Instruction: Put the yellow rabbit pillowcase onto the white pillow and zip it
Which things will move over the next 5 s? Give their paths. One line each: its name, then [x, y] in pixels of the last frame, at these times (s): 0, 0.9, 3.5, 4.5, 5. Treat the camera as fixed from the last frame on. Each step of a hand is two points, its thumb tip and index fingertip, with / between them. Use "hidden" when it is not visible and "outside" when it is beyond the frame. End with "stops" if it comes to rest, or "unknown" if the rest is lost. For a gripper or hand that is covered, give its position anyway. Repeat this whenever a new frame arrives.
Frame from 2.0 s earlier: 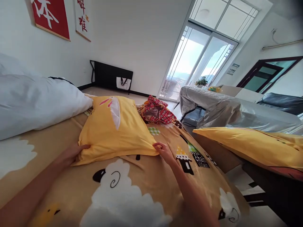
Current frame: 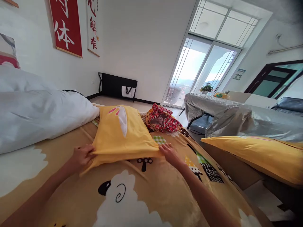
yellow rabbit pillowcase: [121, 137] [127, 144] [108, 153] [113, 150] [121, 146]
white pillow: [123, 122] [130, 127] [112, 138] [112, 134] [115, 132]
left hand: [97, 151]/[93, 154] [121, 178]/[121, 177] [134, 155]/[135, 145] [134, 146]/[132, 140] [159, 142]/[157, 140]
right hand: [164, 150]/[160, 150] [164, 146]/[165, 147] unknown

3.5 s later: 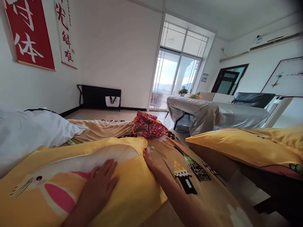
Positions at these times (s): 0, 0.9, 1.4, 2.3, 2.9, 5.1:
yellow rabbit pillowcase: [83, 184] [91, 176] [101, 169] [107, 166] [106, 166] [86, 164]
white pillow: [88, 162] [89, 156] [92, 154] [92, 157] [91, 159] [84, 203]
left hand: [116, 176]/[118, 163] [117, 165]/[115, 158] [144, 153]/[143, 151] [135, 146]/[134, 146] [133, 146]/[128, 151] [160, 188]/[161, 180]

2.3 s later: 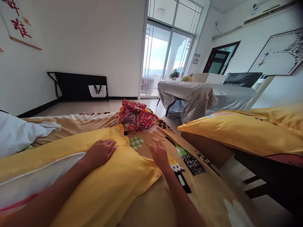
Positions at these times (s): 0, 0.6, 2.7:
yellow rabbit pillowcase: [71, 183] [73, 181] [20, 195]
white pillow: [43, 177] [42, 179] outside
left hand: [116, 147]/[116, 145] [112, 147]/[106, 155] [148, 196]/[149, 184]
right hand: [149, 149]/[149, 143] [139, 160]/[139, 152] [158, 199]/[158, 180]

